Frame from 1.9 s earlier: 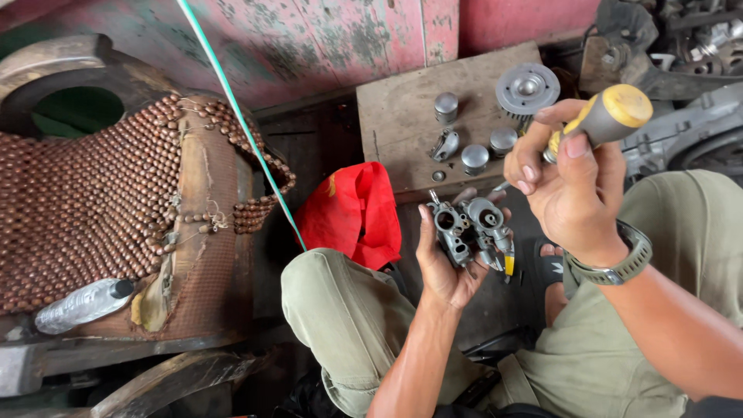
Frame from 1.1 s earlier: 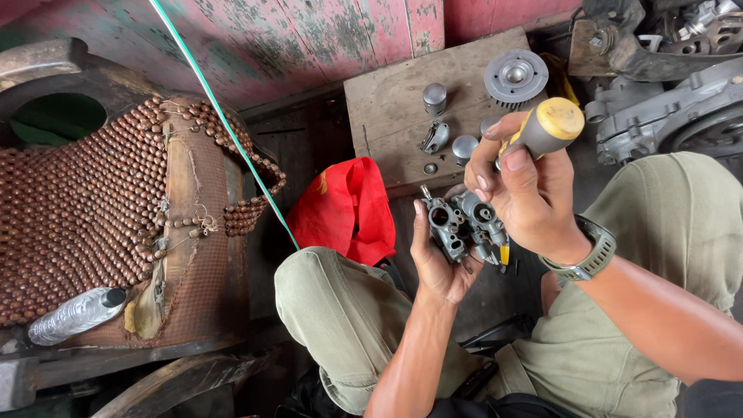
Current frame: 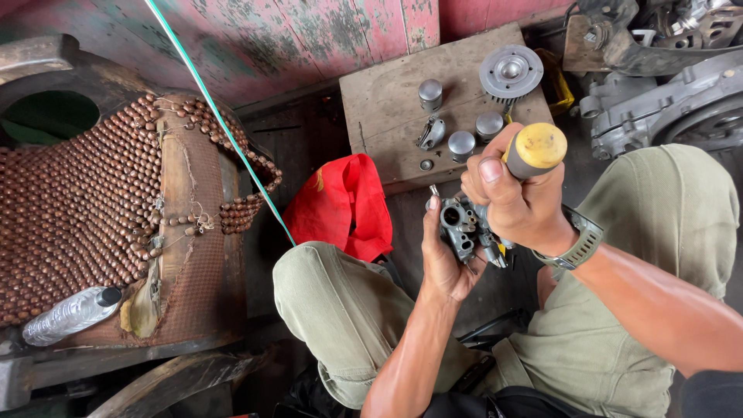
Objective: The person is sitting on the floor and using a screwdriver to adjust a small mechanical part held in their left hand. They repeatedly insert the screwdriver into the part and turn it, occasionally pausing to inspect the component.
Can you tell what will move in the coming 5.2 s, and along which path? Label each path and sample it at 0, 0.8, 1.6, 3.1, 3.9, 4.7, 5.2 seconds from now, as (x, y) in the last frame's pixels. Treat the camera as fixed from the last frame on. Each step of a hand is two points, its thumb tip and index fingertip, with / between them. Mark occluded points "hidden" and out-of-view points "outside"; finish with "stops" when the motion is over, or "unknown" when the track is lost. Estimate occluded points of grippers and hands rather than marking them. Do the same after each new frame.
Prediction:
grey metal carburetor body: (467, 230) (463, 226) (459, 224) (453, 227) stops
yellow and grey screwdriver: (520, 163) (502, 166) (485, 164) (464, 171) (463, 167) (460, 164) (460, 156)
left hand: (434, 190)/(478, 193) (424, 183)/(470, 183) (416, 189)/(464, 182) (411, 189)/(458, 189) stops
right hand: (484, 160)/(484, 177) (470, 177)/(459, 171) (460, 187)/(463, 156) (444, 186)/(453, 178) (443, 189)/(449, 168) (443, 184)/(443, 169) (446, 178)/(442, 177)

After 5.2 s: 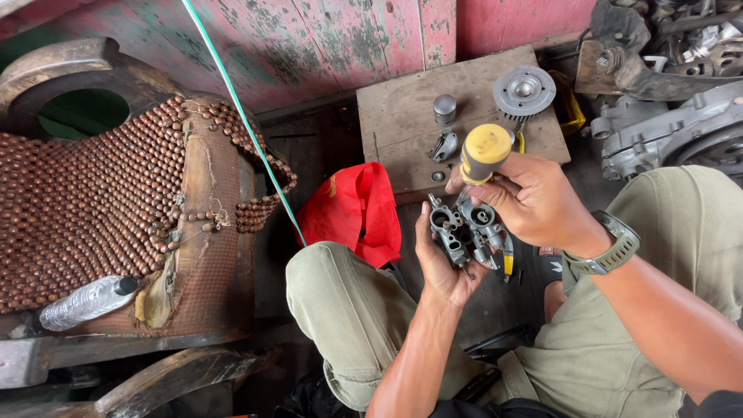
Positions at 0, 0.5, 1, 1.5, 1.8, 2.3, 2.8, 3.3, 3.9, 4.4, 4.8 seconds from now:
yellow and grey screwdriver: (477, 164) (490, 168) (489, 172) (488, 169) (486, 171) (485, 169) (490, 164) (493, 166) (493, 162) (489, 165) (496, 155)
right hand: (464, 184)/(459, 183) (461, 191)/(463, 176) (459, 192)/(463, 180) (461, 193)/(463, 182) (460, 194)/(462, 180) (462, 189)/(466, 181) (464, 192)/(471, 181) (466, 192)/(474, 181) (467, 190)/(472, 181) (465, 195)/(469, 178) (469, 187)/(479, 171)

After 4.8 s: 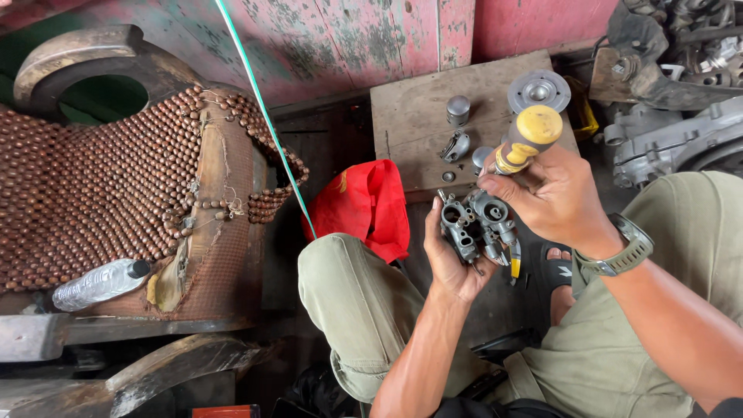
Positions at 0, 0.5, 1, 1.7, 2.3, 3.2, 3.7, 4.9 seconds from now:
yellow and grey screwdriver: (517, 152) (521, 156) (510, 167) (508, 164) (504, 166) (500, 171) (519, 172) (513, 155)
left hand: (437, 198)/(485, 192) (438, 197)/(485, 192) (443, 197)/(483, 196) (442, 193)/(480, 196) (444, 192)/(480, 194) (447, 196)/(484, 198) (454, 196)/(491, 197) (456, 195)/(493, 196)
right hand: (488, 183)/(499, 168) (484, 180)/(494, 170) (482, 183)/(491, 171) (481, 184)/(486, 172) (480, 186)/(485, 174) (482, 186)/(486, 172) (492, 182)/(501, 175) (495, 180)/(497, 174)

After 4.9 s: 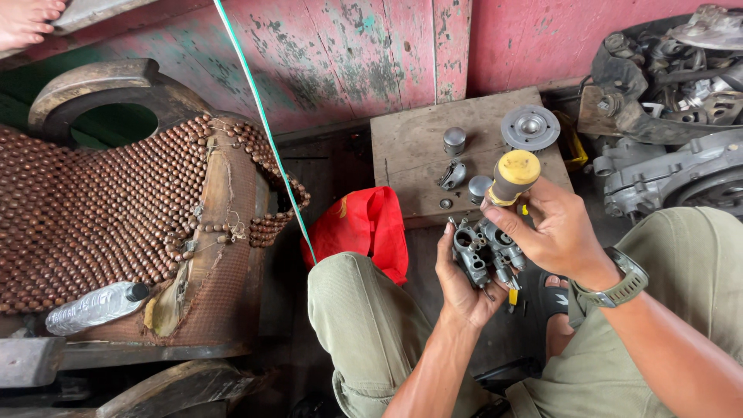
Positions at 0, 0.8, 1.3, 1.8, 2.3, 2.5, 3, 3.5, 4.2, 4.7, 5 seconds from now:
grey metal carburetor body: (485, 252) (487, 252) (484, 250) (486, 252) (488, 251) (484, 250) (485, 247) (475, 252) stops
yellow and grey screwdriver: (506, 187) (520, 194) (528, 190) (521, 191) (505, 190) (518, 191) (537, 163) (472, 186) (474, 190) stops
right hand: (490, 210)/(492, 204) (489, 211)/(495, 200) (488, 208)/(491, 201) (486, 211)/(496, 201) (486, 215)/(487, 203) (483, 211)/(487, 201) (509, 192)/(490, 185) (475, 228)/(486, 220) (473, 230)/(479, 219) stops

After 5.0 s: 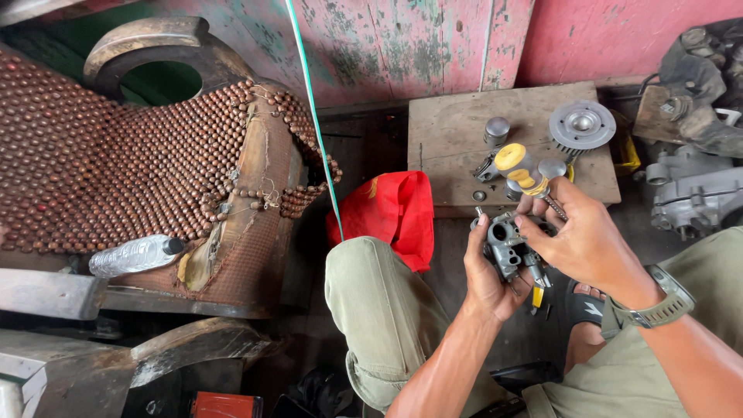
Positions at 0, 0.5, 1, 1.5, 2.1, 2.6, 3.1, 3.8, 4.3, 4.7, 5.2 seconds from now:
grey metal carburetor body: (513, 246) (513, 246) (514, 244) (517, 243) (520, 242) (522, 241) (518, 240) (476, 230) (441, 226) (443, 226) (457, 226)
yellow and grey screwdriver: (528, 179) (529, 178) (525, 181) (534, 181) (533, 178) (538, 178) (543, 177) (553, 111) (496, 157) (492, 163) (571, 115)
left hand: (484, 216)/(525, 210) (484, 215)/(523, 211) (485, 213)/(526, 209) (488, 211)/(529, 208) (489, 210)/(528, 206) (494, 208)/(535, 200) (490, 207)/(532, 202) (440, 204)/(470, 199) (405, 208)/(440, 201) (406, 208)/(440, 202) (419, 209)/(449, 199)
right hand: (521, 220)/(525, 208) (518, 220)/(536, 213) (520, 219)/(534, 213) (523, 218)/(530, 208) (522, 219)/(540, 202) (532, 218)/(531, 198) (532, 216)/(535, 202) (526, 146)/(548, 148) (492, 182)/(503, 181) (492, 183)/(505, 178) (554, 126)/(550, 136)

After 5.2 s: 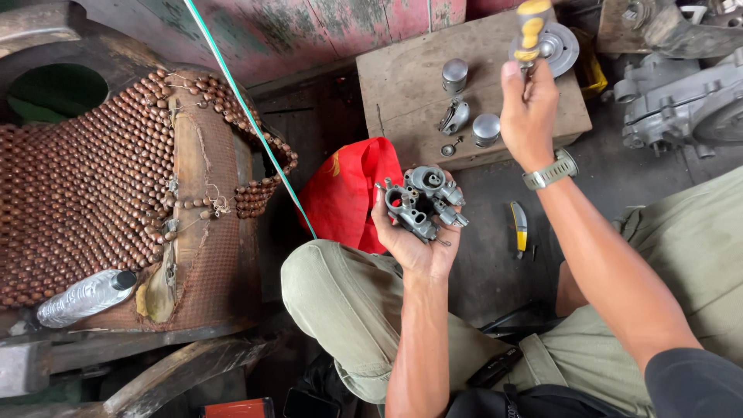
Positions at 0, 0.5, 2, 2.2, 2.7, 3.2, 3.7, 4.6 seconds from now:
grey metal carburetor body: (424, 202) (422, 203) (435, 204) stops
yellow and grey screwdriver: (528, 49) (503, 96) (511, 160) (519, 173) (515, 166) (507, 150) (473, 166) (491, 151)
left hand: (379, 192)/(410, 174) (378, 191)/(411, 175) (389, 197)/(415, 176) (388, 197)/(418, 176) (392, 196)/(419, 178) (397, 189)/(426, 176) (398, 188)/(433, 176) (391, 184)/(439, 173)
right hand: (512, 66)/(509, 77) (501, 107)/(486, 100) (478, 153)/(472, 160) (480, 163)/(478, 171) (476, 162)/(474, 174) (475, 164)/(470, 156) (457, 188)/(460, 169) (463, 180)/(468, 158)

